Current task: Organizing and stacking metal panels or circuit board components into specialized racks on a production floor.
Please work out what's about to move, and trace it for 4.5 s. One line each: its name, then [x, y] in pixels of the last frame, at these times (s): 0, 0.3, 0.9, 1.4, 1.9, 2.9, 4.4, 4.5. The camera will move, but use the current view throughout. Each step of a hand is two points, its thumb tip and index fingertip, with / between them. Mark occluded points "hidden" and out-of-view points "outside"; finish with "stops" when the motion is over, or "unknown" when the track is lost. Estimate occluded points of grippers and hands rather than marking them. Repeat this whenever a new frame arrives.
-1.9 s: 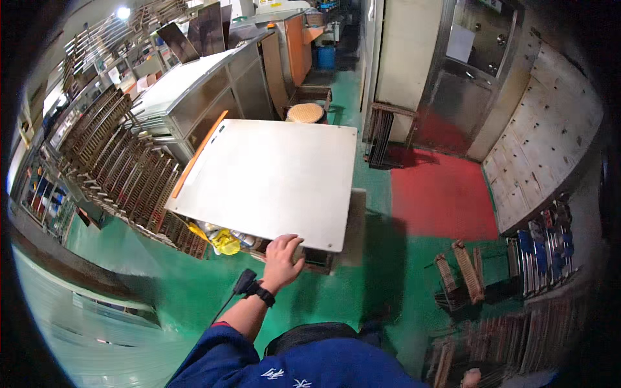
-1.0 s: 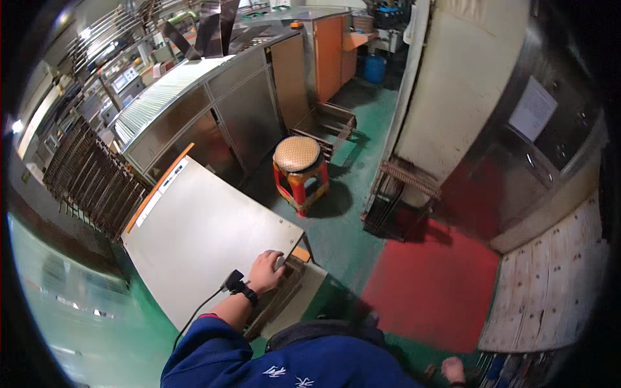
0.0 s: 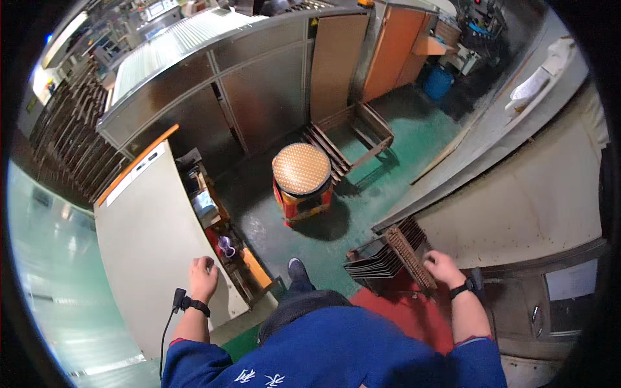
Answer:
slotted metal rack: [353, 139] [353, 139] [353, 139] [353, 139] [353, 139] [350, 139] [252, 83] [244, 85]
left hand: [215, 270]/[211, 264] [208, 253]/[203, 251] [208, 254]/[204, 254] [203, 241]/[198, 240] [208, 235]/[202, 234] [306, 165]/[299, 169] [222, 185]/[215, 189] [219, 189]/[210, 194]
right hand: [424, 265]/[425, 257] [413, 240]/[414, 235] [368, 165]/[368, 162] [362, 158]/[362, 156] [366, 147]/[364, 145] [383, 131]/[387, 131] [328, 24]/[309, 24] [319, 25]/[300, 25]

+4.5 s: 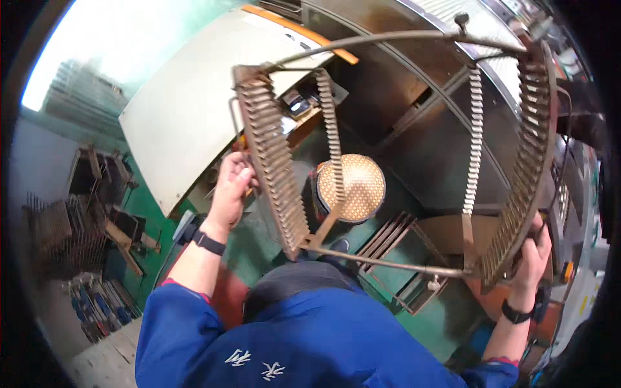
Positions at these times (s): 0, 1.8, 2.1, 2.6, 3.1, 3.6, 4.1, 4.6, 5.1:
slotted metal rack: [393, 160] [249, 147] [300, 147] [501, 182] stops
dark copper-edged circuit panel: hidden [597, 219] [584, 200] [597, 223] [590, 189] [533, 170] [525, 173] [536, 181] [539, 217]
dark copper-edged circuit panel: hidden [598, 192] [590, 184] [597, 203] [595, 191] [529, 186] [516, 196] [527, 211] [537, 210]
dark copper-edged circuit panel: hidden [575, 245] [575, 245] [575, 245] [575, 245] [575, 245] [567, 237] [600, 209] [542, 173]
left hand: [246, 171]/[247, 157] [130, 246]/[115, 240] [208, 251]/[179, 233] [438, 195]/[426, 164] [544, 196]/[543, 186] [509, 177]/[503, 170] [495, 155]/[483, 146] [497, 146]/[491, 144] [502, 145]/[505, 151]
right hand: [525, 244]/[524, 211] [589, 228]/[593, 238] [604, 210]/[603, 210] unknown

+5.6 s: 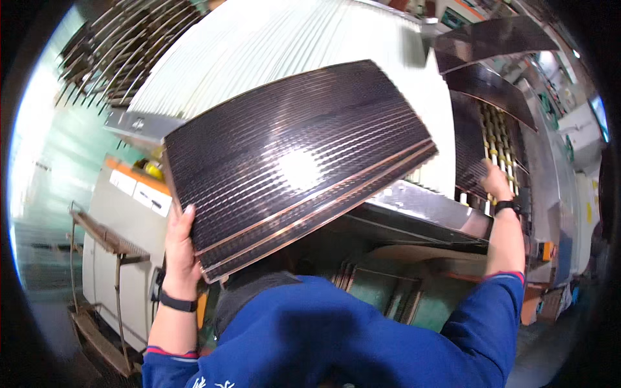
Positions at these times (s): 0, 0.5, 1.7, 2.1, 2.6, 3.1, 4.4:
dark copper-edged circuit panel: [325, 223] [333, 207] [300, 214] [300, 214] [300, 214] [300, 214] [310, 229]
dark copper-edged circuit panel: [320, 211] [328, 196] [297, 203] [297, 203] [297, 203] hidden [306, 218]
dark copper-edged circuit panel: [291, 150] [304, 147] [290, 192] [290, 192] [290, 192] hidden [301, 208]
dark copper-edged circuit panel: [469, 141] [485, 140] [439, 81] [284, 109] [267, 118] [287, 144] [280, 147]
left hand: [188, 207]/[192, 190] [183, 212]/[187, 194] [113, 174]/[127, 136] [122, 187]/[133, 158] [138, 178]/[138, 156] [134, 160]/[128, 139] [167, 174]/[165, 148]
right hand: [478, 178]/[483, 158] [469, 193]/[467, 160] [596, 179]/[592, 163] [454, 101]/[445, 89] [417, 95]/[408, 85] [432, 92]/[422, 81] unknown

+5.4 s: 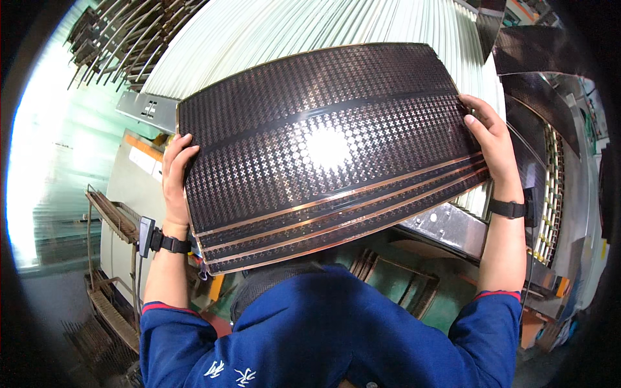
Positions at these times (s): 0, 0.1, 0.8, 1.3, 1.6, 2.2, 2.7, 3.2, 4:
dark copper-edged circuit panel: [344, 231] [352, 229] [322, 174] [247, 75] [163, 108] [185, 291] [158, 307] [96, 306] [83, 248]
dark copper-edged circuit panel: [342, 219] [353, 216] [318, 160] [290, 81] [164, 105] [161, 371] [127, 355] [84, 351] [64, 295]
dark copper-edged circuit panel: [338, 205] [349, 201] [305, 143] [283, 72] [164, 101] [153, 353] [122, 344] [81, 346] [63, 290]
dark copper-edged circuit panel: [322, 126] [334, 125] [272, 105] [275, 62] [164, 96] [57, 306] [75, 318] [66, 333] [51, 272]
left hand: [203, 169]/[194, 147] [198, 168]/[195, 146] [106, 202]/[96, 172] [50, 243]/[36, 228] [54, 315]/[44, 311] [87, 364]/[79, 352] [100, 352]/[98, 343] [86, 360]/[83, 353] [66, 315]/[66, 311]
right hand: [469, 117]/[463, 99] [471, 113]/[463, 98] [537, 112]/[525, 101] [447, 93]/[444, 90] [448, 108]/[441, 91] [353, 189]/[321, 74] [107, 283]/[89, 232] unknown

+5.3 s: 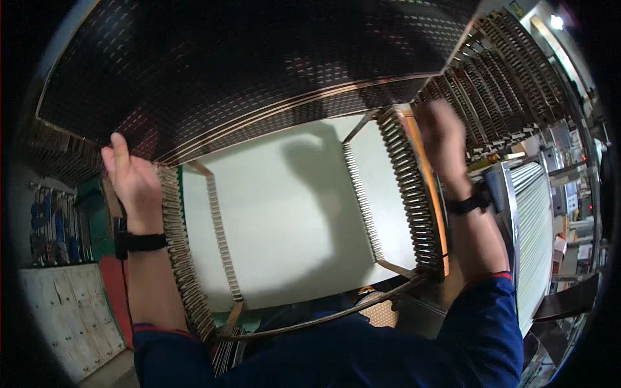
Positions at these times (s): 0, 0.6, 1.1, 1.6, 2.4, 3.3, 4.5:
dark copper-edged circuit panel: [283, 110] [293, 109] [300, 116] [284, 127] [311, 125] [286, 126] [286, 126]
dark copper-edged circuit panel: [279, 101] [291, 100] [296, 107] [283, 119] [305, 117] hidden [303, 84]
dark copper-edged circuit panel: [252, 48] [264, 47] [267, 59] [269, 69] [273, 75] [267, 89] [288, 156]
left hand: [119, 138]/[123, 124] [112, 135]/[119, 125] [120, 133]/[124, 121] [128, 132]/[135, 135] [118, 137]/[120, 136] [108, 151]/[110, 147] [108, 161]/[97, 142]
right hand: [417, 125]/[418, 120] [379, 186]/[390, 181] [411, 102]/[417, 105] [431, 102]/[436, 94] [414, 103]/[419, 99] [413, 111]/[423, 98] [441, 109]/[436, 95]

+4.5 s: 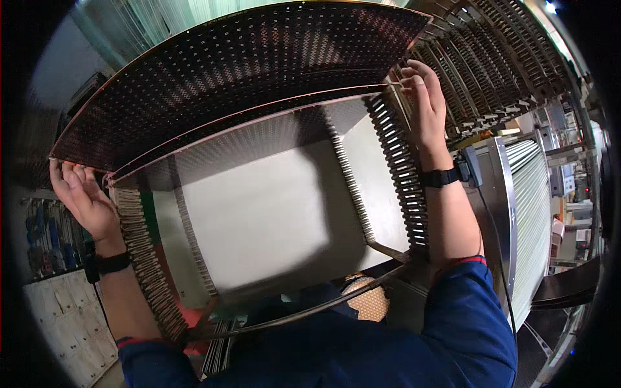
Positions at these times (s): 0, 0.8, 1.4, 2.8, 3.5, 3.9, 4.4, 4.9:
dark copper-edged circuit panel: [247, 63] [219, 78] [232, 122] stops
left hand: [67, 176]/[58, 158] [66, 170]/[51, 153] [73, 165]/[71, 147] [114, 149]/[119, 139] [115, 148]/[117, 142] [118, 147]/[121, 141] stops
right hand: [415, 77]/[408, 62] [412, 76]/[419, 51] [401, 75]/[403, 56] [390, 81]/[388, 66] [430, 82]/[424, 70] [414, 123]/[407, 109] [411, 129]/[414, 103] [410, 129]/[412, 103]

